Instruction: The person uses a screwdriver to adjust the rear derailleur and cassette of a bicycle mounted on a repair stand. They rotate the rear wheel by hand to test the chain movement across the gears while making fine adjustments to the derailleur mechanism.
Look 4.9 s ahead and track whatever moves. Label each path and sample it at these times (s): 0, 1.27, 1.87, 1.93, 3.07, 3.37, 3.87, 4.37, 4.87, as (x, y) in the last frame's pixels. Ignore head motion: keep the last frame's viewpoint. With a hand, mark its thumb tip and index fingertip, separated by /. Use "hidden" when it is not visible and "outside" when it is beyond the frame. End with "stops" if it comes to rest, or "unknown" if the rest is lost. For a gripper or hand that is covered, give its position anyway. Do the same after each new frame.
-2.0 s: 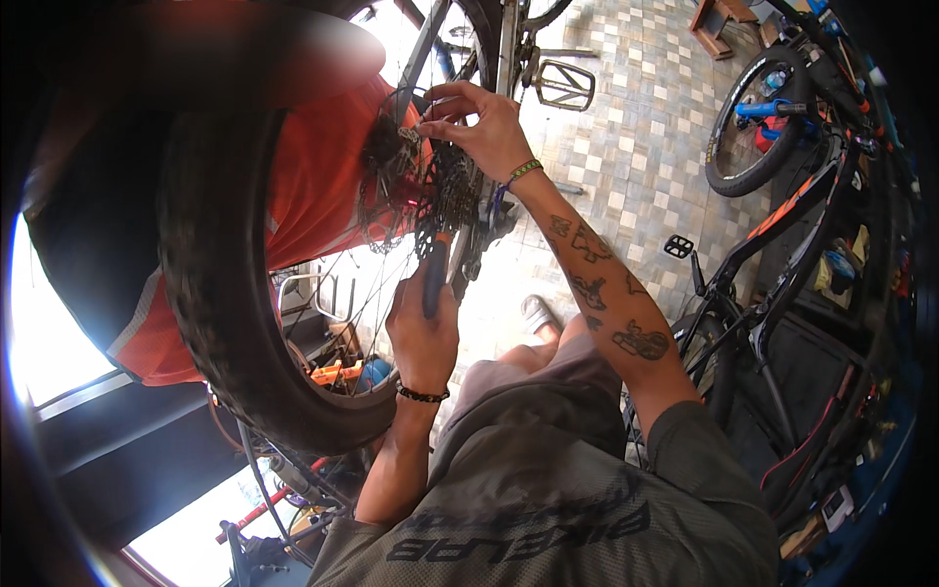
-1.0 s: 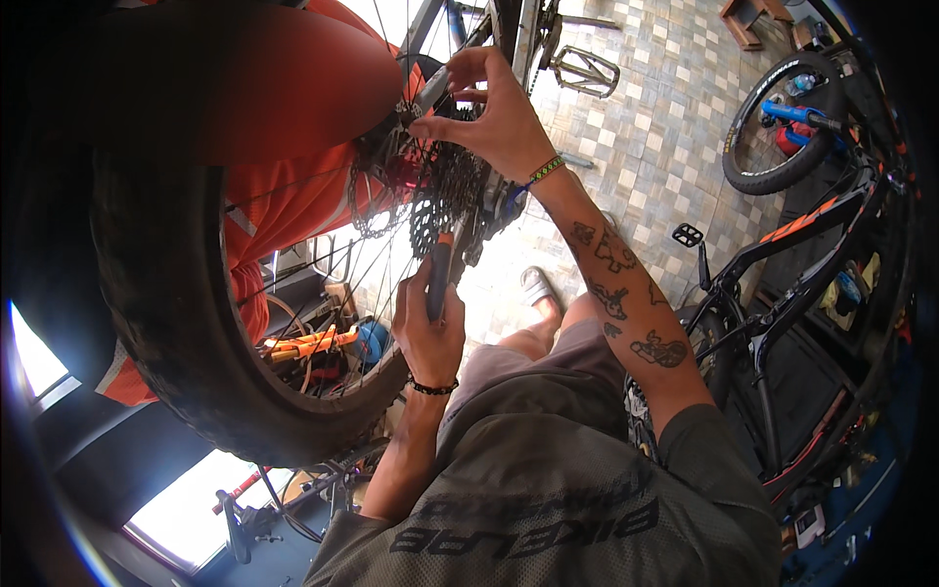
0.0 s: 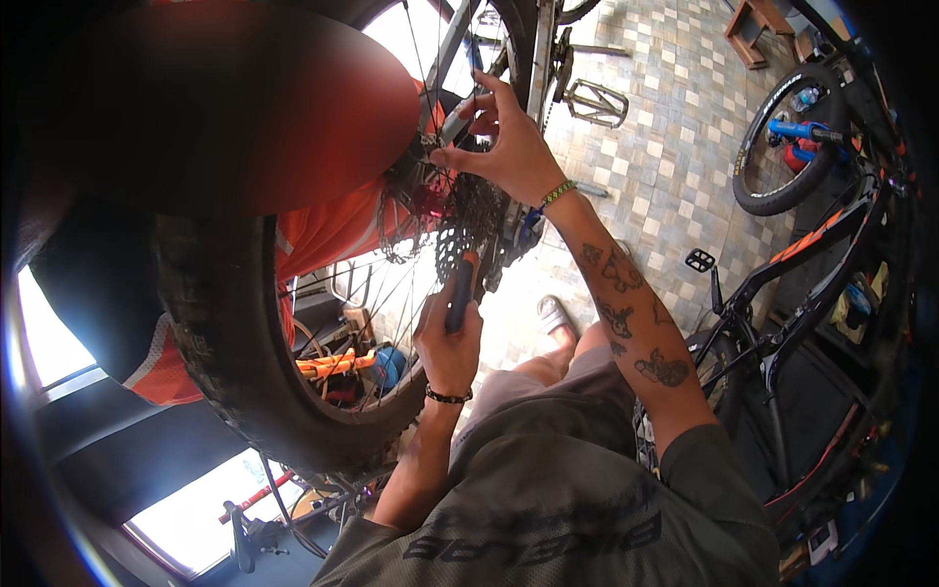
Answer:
blue and orange screwdriver: (462, 286) (576, 251) (568, 144) (568, 143) (549, 153) (541, 164) (520, 164) (529, 157) (510, 178)
bicycle rear wheel with knobby tire and red hub: (352, 235) (352, 235) (371, 260) (371, 261) (367, 261) (368, 262) (365, 264) stops
left hand: (467, 307)/(453, 281) (435, 479)/(415, 412) (343, 467)/(301, 393) (343, 466)/(301, 393) (325, 460)/(291, 392) stops
right hand: (429, 163)/(475, 79) (539, 252)/(543, 236) (519, 171)/(542, 146) (518, 172)/(540, 147) (501, 186)/(524, 160) (500, 198)/(518, 166) (489, 199)/(504, 163) (491, 198)/(512, 149) (484, 215)/(500, 173)

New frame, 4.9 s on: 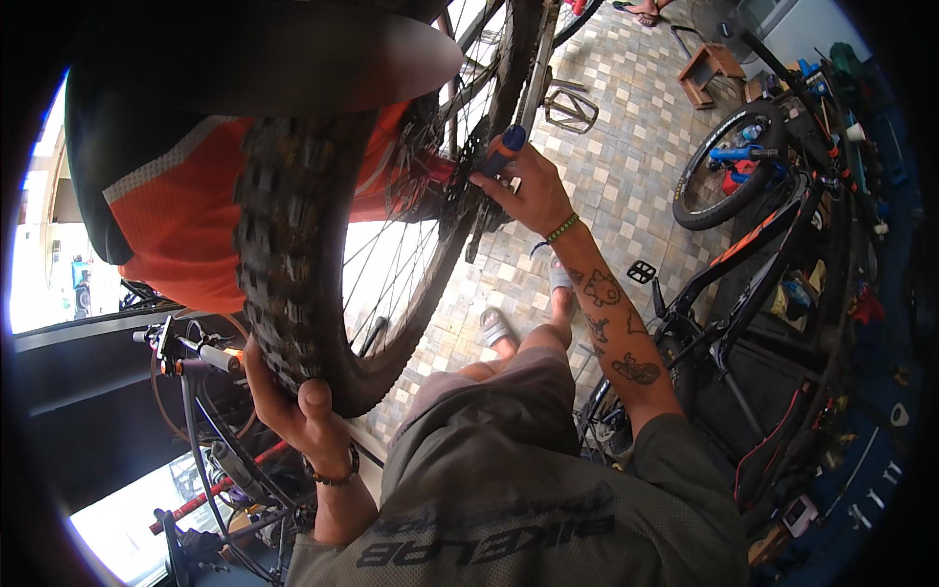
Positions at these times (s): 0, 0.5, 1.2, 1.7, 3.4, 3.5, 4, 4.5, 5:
blue and orange screwdriver: (503, 148) (505, 154) (530, 136) (532, 126) (508, 142) (515, 116) (512, 121) (516, 122) (506, 155)
left hand: (307, 388)/(261, 326) (308, 379)/(257, 311) (316, 355)/(253, 290) (312, 347)/(250, 284) (322, 332)/(251, 275) (319, 323)/(248, 270) stops
right hand: (477, 178)/(495, 144) (478, 179)/(496, 147) (492, 157)/(513, 131) (491, 152)/(515, 119) (479, 173)/(496, 145) (484, 149)/(504, 127) (482, 151)/(502, 122) (483, 157)/(501, 134) (479, 181)/(493, 150)

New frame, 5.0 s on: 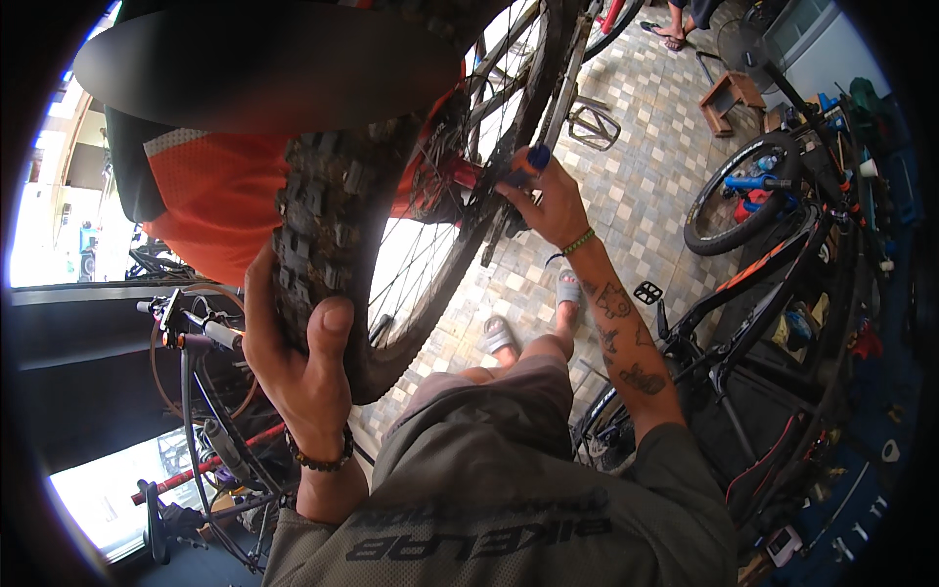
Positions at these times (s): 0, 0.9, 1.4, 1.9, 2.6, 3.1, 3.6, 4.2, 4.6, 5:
blue and orange screwdriver: (530, 164) (587, 191) (511, 213) (516, 208) (508, 208) (508, 204) (527, 206) (509, 207) (492, 199) (523, 201)
bicycle rear wheel with knobby tire and red hub: (408, 194) (411, 179) (409, 141) (421, 181) (400, 183) (409, 186) (406, 186) (407, 179) (407, 145) (406, 147)
left hand: (339, 298)/(271, 243) (343, 298)/(272, 242) (376, 289)/(298, 233) (259, 328)/(229, 253) (353, 395)/(282, 348) (361, 397)/(289, 347) (358, 393)/(289, 346) (346, 388)/(273, 337) (343, 383)/(276, 332) (334, 380)/(263, 329)
right hand: (501, 187)/(517, 158) (550, 194)/(553, 187) (504, 223)/(510, 201) (506, 213)/(515, 205) (498, 212)/(506, 191) (500, 207)/(508, 195) (513, 207)/(519, 199) (504, 209)/(516, 199) (491, 209)/(501, 196) (515, 205)/(528, 195)

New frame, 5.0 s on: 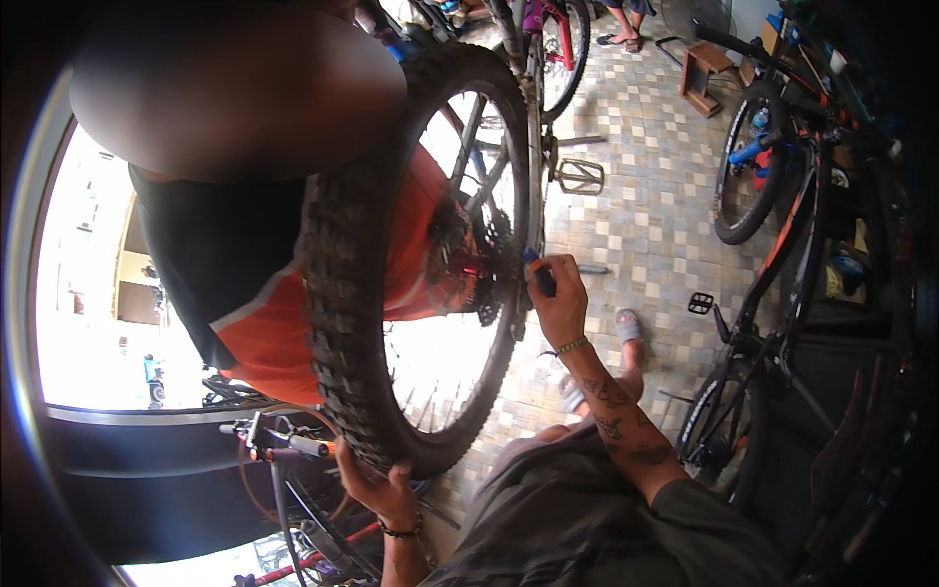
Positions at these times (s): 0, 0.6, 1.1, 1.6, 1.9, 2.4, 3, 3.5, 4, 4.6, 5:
blue and orange screwdriver: (538, 271) (527, 275) (511, 286) (581, 246) (569, 216) (557, 197) (542, 205) (535, 211) (531, 227) stops
bicycle rear wheel with knobby tire and red hub: (418, 261) (420, 261) (418, 256) (421, 259) (421, 261) (430, 269) (437, 272) (436, 273) (438, 271) (441, 269) (429, 274)
left hand: (403, 465)/(340, 433) (409, 464)/(340, 433) (396, 449)/(336, 423) (417, 483)/(339, 428) (445, 471)/(365, 445) (450, 473)/(378, 447) (457, 473)/(392, 446) (456, 474)/(388, 448) (455, 471)/(395, 450) (451, 468)/(382, 443) (444, 468)/(381, 444)
right hand: (533, 277)/(540, 265) (514, 281)/(524, 271) (515, 292)/(515, 277) (556, 242)/(560, 260) (564, 204)/(557, 212) (535, 201)/(550, 195) (515, 229)/(534, 205) (507, 242)/(528, 199) (507, 254)/(524, 218) (510, 259)/(525, 221) (502, 264)/(518, 225)

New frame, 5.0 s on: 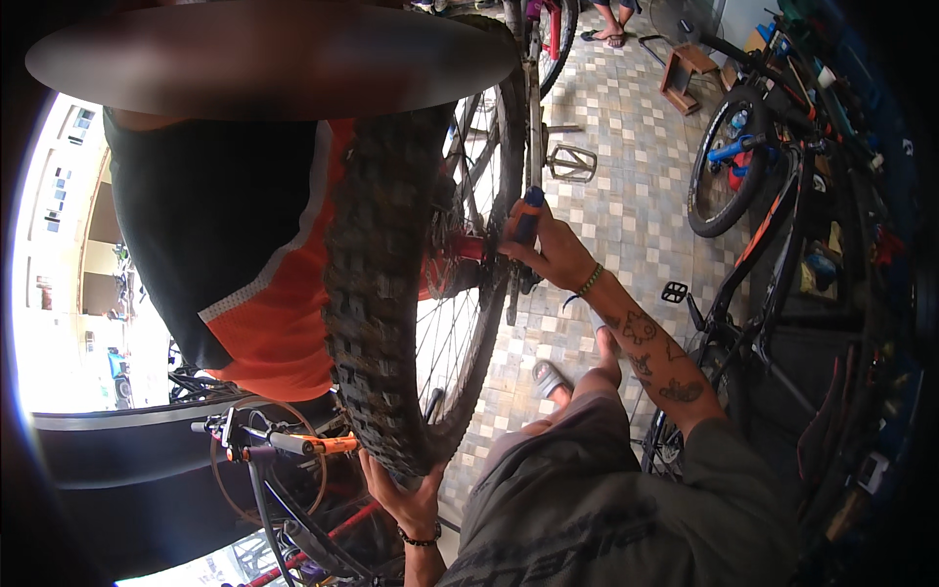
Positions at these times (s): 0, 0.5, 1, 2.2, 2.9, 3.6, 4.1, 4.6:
blue and orange screwdriver: (527, 217) (532, 206) (529, 210) (520, 227) (563, 205) (538, 217) (544, 214) (546, 222)
bicycle rear wheel with knobby tire and red hub: (421, 257) (423, 260) (422, 261) (425, 248) (429, 249) (428, 286) (419, 309) (427, 300)
left hand: (442, 461)/(374, 439) (446, 464)/(367, 445) (447, 463)/(366, 438) (436, 455)/(362, 441) (452, 475)/(386, 442) (443, 471)/(392, 448) (443, 474)/(381, 450) (442, 470)/(382, 444)
right hand: (500, 248)/(517, 208) (504, 238)/(524, 200) (502, 243)/(521, 206) (497, 256)/(512, 219) (529, 219)/(539, 203) (513, 245)/(521, 214) (514, 241)/(522, 217) (515, 249)/(521, 227)

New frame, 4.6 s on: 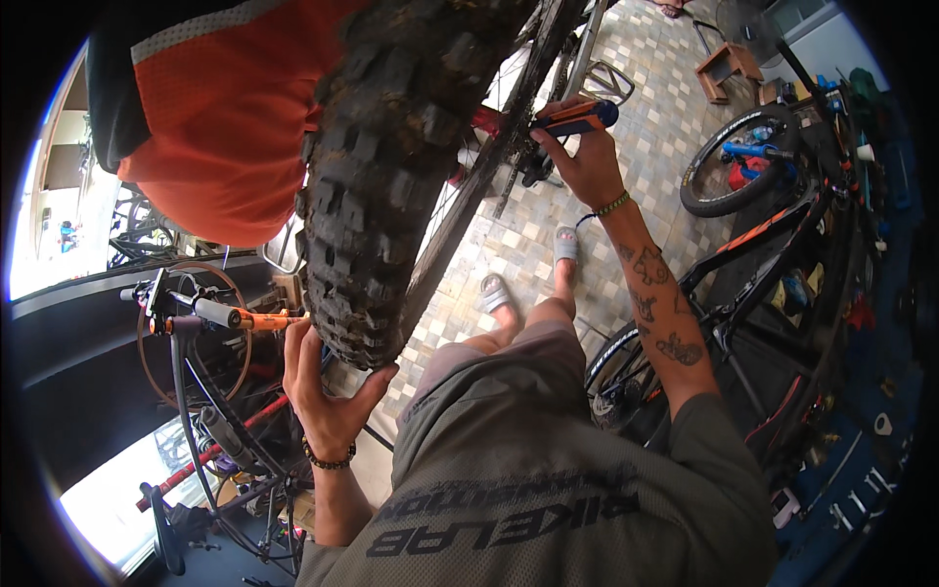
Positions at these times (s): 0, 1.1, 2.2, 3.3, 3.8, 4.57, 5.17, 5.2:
blue and orange screwdriver: (577, 119) (593, 193) hidden hidden hidden (579, 87) (580, 110) (580, 110)
bicycle rear wheel with knobby tire and red hub: (423, 154) (427, 169) (418, 179) (401, 195) (405, 171) (370, 156) (403, 141) (403, 141)
left hand: (391, 367)/(326, 322) (416, 359)/(336, 276) (413, 357)/(332, 273) (410, 357)/(326, 270) (419, 355)/(313, 249) (217, 269)/(190, 227) (447, 176)/(464, 165) (450, 183)/(464, 168)
right hand: (534, 135)/(548, 114) (546, 173)/(557, 148) (549, 162)/(544, 137) (569, 149)/(580, 123) (541, 144)/(556, 117) (554, 97)/(562, 85) (583, 99)/(591, 95) (583, 101)/(591, 96)

